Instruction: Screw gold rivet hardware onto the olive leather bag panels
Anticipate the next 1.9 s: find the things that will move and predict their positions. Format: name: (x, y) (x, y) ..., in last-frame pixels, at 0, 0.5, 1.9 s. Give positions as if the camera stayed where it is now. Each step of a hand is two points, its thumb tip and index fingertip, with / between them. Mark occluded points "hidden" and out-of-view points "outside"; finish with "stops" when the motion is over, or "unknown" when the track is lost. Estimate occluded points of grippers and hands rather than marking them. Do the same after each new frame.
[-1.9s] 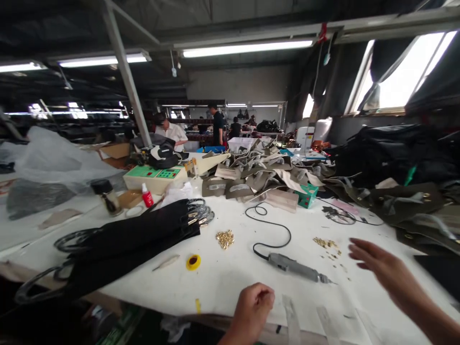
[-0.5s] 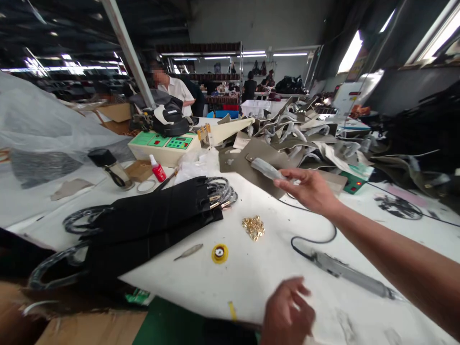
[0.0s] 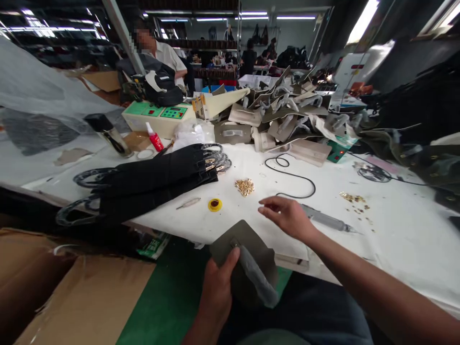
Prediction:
olive leather bag panel with wrapped handle: (246, 264) (245, 260) (267, 262)
left hand: (238, 248)/(239, 243) (245, 251)/(245, 251) (271, 270)/(271, 272)
right hand: (259, 210)/(259, 208) (255, 192)/(254, 191) (283, 264)/(280, 266)

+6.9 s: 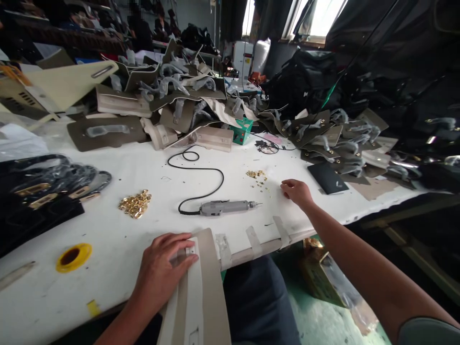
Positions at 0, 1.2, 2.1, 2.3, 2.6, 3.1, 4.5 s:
olive leather bag panel with wrapped handle: (197, 295) (198, 287) (199, 290) (199, 290) (199, 289) (197, 284) (198, 289)
right hand: (282, 185)/(281, 185) (281, 180)/(281, 180) (271, 189)/(271, 191) (272, 190)/(272, 191) (272, 189)/(272, 192) (279, 179)/(279, 178) (271, 191)/(272, 195)

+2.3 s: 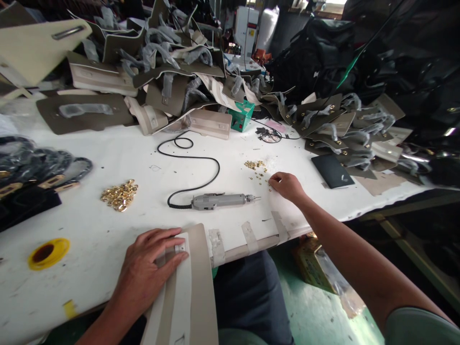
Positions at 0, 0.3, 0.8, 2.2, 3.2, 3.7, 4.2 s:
olive leather bag panel with wrapped handle: (187, 290) (187, 289) (186, 284) (186, 289) (186, 287) (186, 281) (190, 263)
right hand: (272, 182)/(271, 184) (271, 181)/(271, 184) (279, 171)/(279, 170) (270, 184)/(271, 188) unknown

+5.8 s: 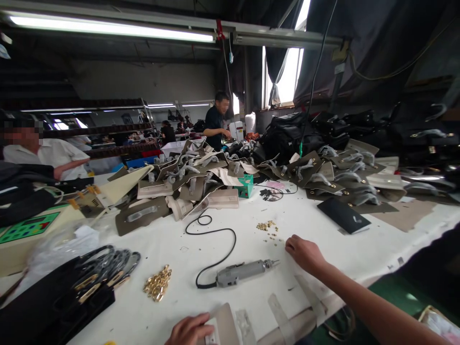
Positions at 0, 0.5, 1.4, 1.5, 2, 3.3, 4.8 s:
right hand: (290, 247)/(290, 253) (293, 251)/(292, 249) (292, 218)/(294, 220) (295, 230)/(294, 233) (295, 249)/(293, 252) (291, 252)/(292, 257) (216, 343)/(220, 344)

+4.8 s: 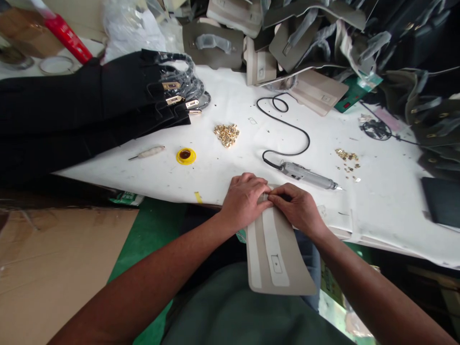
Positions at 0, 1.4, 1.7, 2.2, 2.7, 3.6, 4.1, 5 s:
olive leather bag panel with wrapped handle: (275, 247) (272, 240) (273, 246) (273, 248) (273, 247) (264, 241) (273, 229) (262, 231)
grey corded electric screwdriver: (309, 175) (354, 155) (342, 164) (333, 166) (329, 171) (290, 165) (281, 152) (305, 178)
small gold cap screw: (268, 195) (268, 195) (268, 196) (269, 196) hidden hidden hidden (233, 238)
left hand: (272, 202)/(271, 194) (271, 203)/(270, 195) (272, 204)/(270, 195) (271, 202)/(270, 195) (271, 199)/(270, 195) (267, 194)/(272, 181) (268, 195)/(266, 181) (226, 236)/(219, 222)
right hand: (271, 197)/(271, 198) (349, 154)/(320, 162) (297, 170)/(296, 184) (291, 175)/(292, 188) (280, 179)/(285, 186) (272, 183)/(276, 176) (270, 173)/(280, 167) (321, 247)/(301, 224)

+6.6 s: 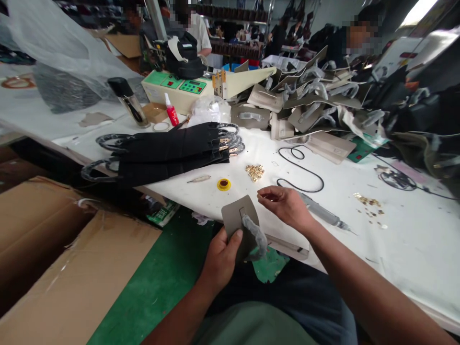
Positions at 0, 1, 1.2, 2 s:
olive leather bag panel with wrapped handle: (242, 228) (273, 243) (275, 242) (277, 240)
gold rivet: (259, 196) (285, 228) stops
left hand: (242, 230)/(244, 222) (276, 256)/(275, 243) (276, 256)/(276, 244) (278, 252)/(279, 245)
right hand: (260, 198)/(258, 197) (293, 233)/(279, 226) (293, 232)/(282, 224) (295, 233)/(286, 230)

